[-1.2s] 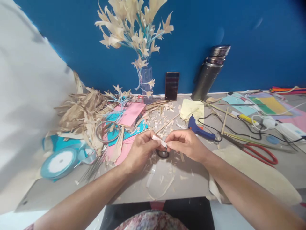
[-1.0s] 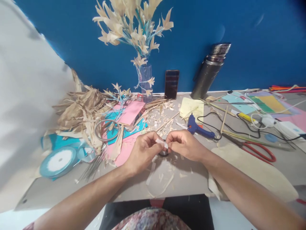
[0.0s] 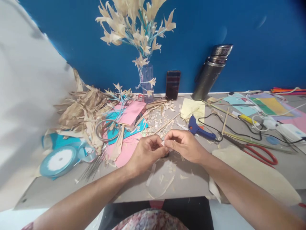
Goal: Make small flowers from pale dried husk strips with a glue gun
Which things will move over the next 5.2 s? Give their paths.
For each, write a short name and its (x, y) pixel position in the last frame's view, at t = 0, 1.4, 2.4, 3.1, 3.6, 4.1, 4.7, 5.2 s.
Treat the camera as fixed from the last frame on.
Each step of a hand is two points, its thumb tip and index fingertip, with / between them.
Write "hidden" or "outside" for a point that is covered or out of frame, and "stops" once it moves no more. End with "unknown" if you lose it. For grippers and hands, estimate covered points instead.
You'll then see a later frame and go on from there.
small white strip: (164, 143) (170, 150) (171, 151) (171, 150) (171, 150) (169, 152) (165, 142) (164, 148)
left hand: (171, 148)/(165, 151) (170, 146)/(166, 148) (169, 144)/(166, 149) (169, 144)/(165, 149) (169, 144)/(165, 149) (166, 146)/(163, 147) (162, 141)/(159, 143) (164, 146)/(163, 149)
right hand: (163, 142)/(166, 145) (164, 142)/(169, 149) (164, 143)/(170, 148) (164, 142)/(170, 148) (164, 142)/(170, 147) (162, 144)/(168, 149) (169, 138)/(170, 142) (168, 144)/(167, 148)

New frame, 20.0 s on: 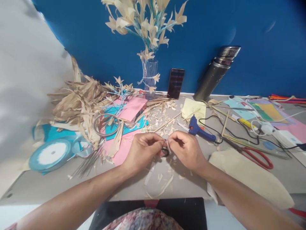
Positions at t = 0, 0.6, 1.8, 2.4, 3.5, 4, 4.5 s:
small white strip: (168, 144) (165, 142) (164, 134) (164, 139) (162, 141) (161, 137) (162, 137)
left hand: (165, 143)/(166, 146) (166, 140)/(165, 149) (163, 134)/(166, 129) (165, 141)/(158, 143) (166, 141)/(163, 135) (164, 137)/(160, 132) (168, 138)/(162, 133)
right hand: (170, 141)/(171, 147) (169, 140)/(168, 147) (169, 137)/(166, 138) (169, 135)/(166, 138) (173, 133)/(168, 135) (197, 142)/(187, 143) (189, 142)/(183, 145)

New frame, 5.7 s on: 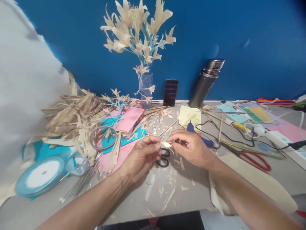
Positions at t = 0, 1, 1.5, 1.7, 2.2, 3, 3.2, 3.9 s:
pale husk petal: (166, 144) (164, 146) (162, 149) (161, 147) (161, 149) (163, 146) (164, 146) (164, 148)
right hand: (173, 143)/(168, 145) (165, 147)/(162, 147) (166, 147)/(163, 150) (167, 147)/(163, 151) (166, 149)/(164, 153) (168, 147)/(166, 147) (168, 146)/(167, 148) (169, 146)/(168, 150)

